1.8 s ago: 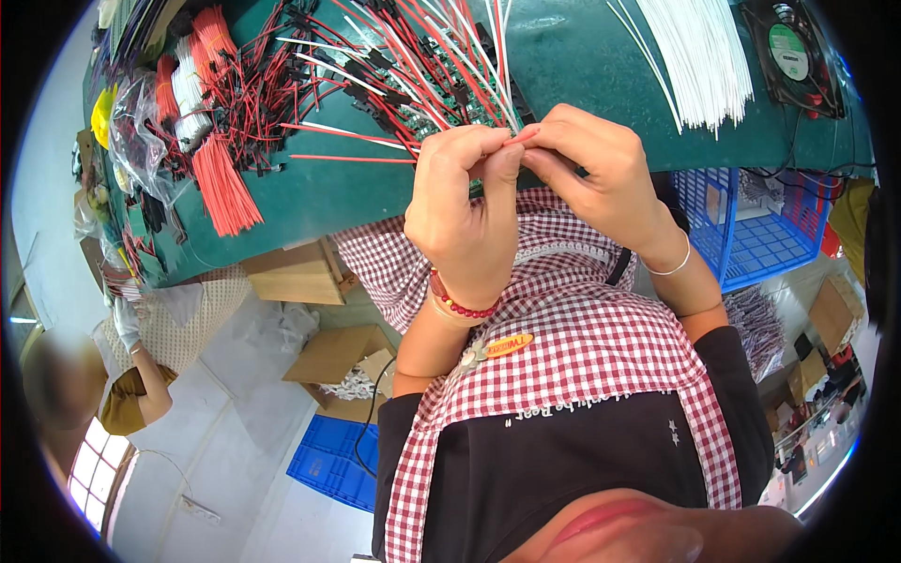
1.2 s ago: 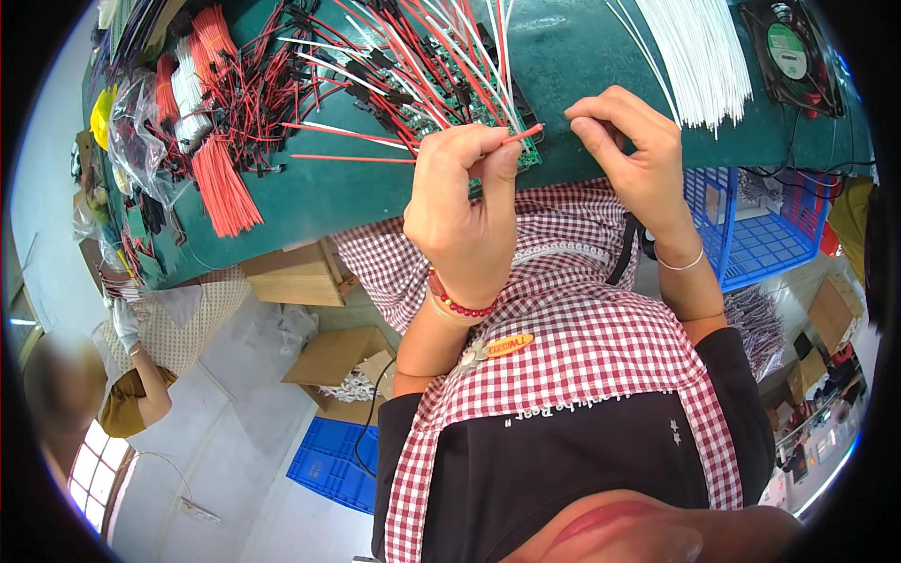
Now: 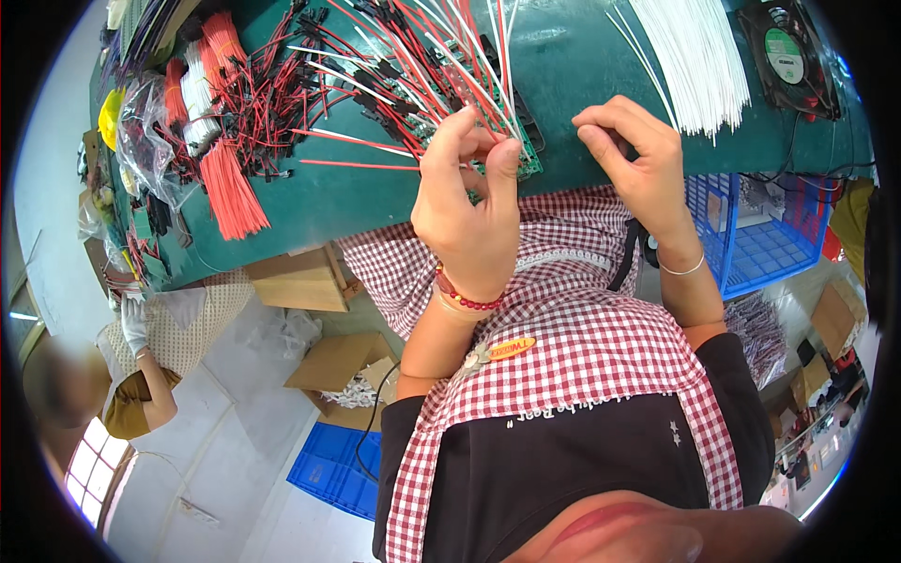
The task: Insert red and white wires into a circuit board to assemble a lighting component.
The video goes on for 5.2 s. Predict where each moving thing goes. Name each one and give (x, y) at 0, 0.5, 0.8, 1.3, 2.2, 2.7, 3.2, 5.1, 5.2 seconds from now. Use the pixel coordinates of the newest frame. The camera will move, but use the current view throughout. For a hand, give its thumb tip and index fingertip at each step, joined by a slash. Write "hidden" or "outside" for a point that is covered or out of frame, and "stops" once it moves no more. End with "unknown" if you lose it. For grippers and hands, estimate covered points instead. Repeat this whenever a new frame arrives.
left hand: (512, 138)/(472, 117) (416, 201)/(397, 180) (371, 159)/(359, 104) (403, 93)/(385, 51) (338, 134)/(328, 81) (313, 133)/(340, 112) (383, 145)/(385, 122) (539, 277)/(555, 250) (539, 278)/(558, 252)
right hand: (582, 129)/(581, 122) (558, 112)/(547, 67) (581, 76)/(559, 36) (617, 106)/(590, 55) (633, 75)/(610, 49) (662, 61)/(640, 49) (661, 76)/(636, 68) (554, 282)/(554, 264) (554, 278)/(556, 263)

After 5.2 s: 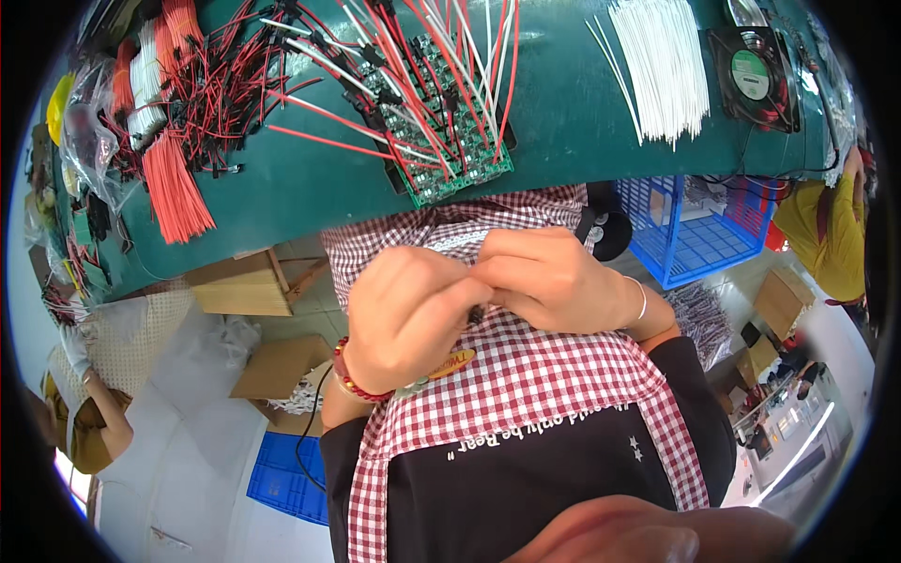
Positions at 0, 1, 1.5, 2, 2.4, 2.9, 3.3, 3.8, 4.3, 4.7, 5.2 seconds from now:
red and black wire with black connector: (476, 310) (439, 305) (527, 255) (538, 208) (536, 183) (568, 60) (476, 71) (465, 95) stops
left hand: (463, 305)/(478, 284) (431, 287)/(441, 273) (477, 274)/(472, 263) (468, 245)/(462, 233) (465, 227)/(459, 219) (382, 221)/(371, 207) (356, 223)/(357, 213) (358, 226)/(359, 216) (360, 228)/(360, 216) (357, 227)/(357, 216) (349, 232)/(354, 216)
right hand: (479, 302)/(478, 289) (454, 304)/(454, 288) (502, 267)/(503, 252) (508, 229)/(510, 212) (513, 203)/(513, 178) (549, 71)/(550, 48) (478, 83)/(465, 58) (472, 108)/(465, 100) stops

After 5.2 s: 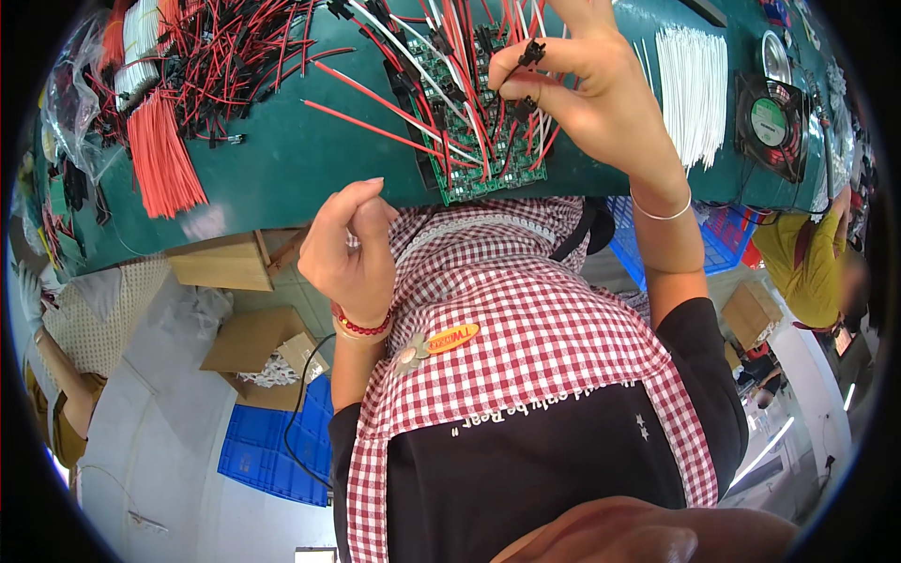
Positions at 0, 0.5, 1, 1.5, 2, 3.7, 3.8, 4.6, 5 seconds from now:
red and black wire with black connector: (511, 73) (510, 64) (504, 70) (508, 71) hidden (487, 95) (479, 91) (482, 99) (474, 68)
right hand: (516, 90)/(513, 77) (506, 83)/(499, 72) (515, 107)/(526, 95) (516, 107)/(527, 96) unknown

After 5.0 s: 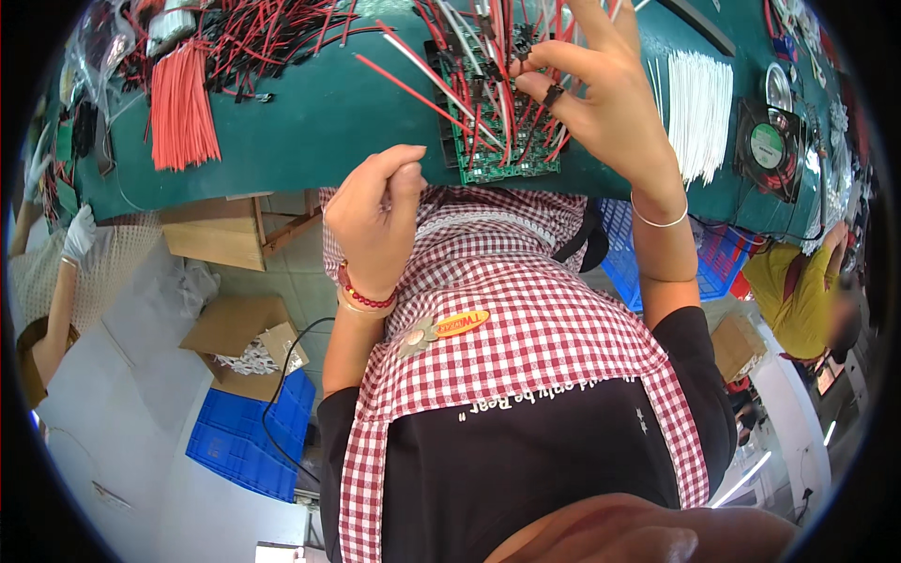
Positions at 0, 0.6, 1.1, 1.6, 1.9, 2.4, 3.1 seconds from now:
left hand: (411, 162)/(414, 149) (426, 153)/(427, 140) (447, 110)/(384, 54) (475, 72)/(429, 3) (487, 74)/(436, 4) (496, 58)/outside (467, 53)/outside
right hand: (537, 84)/(539, 72) (556, 62)/(546, 15) (640, 72)/(638, 34) (556, 96)/(566, 27) (582, 77)/(567, 17) (603, 28)/outside outside

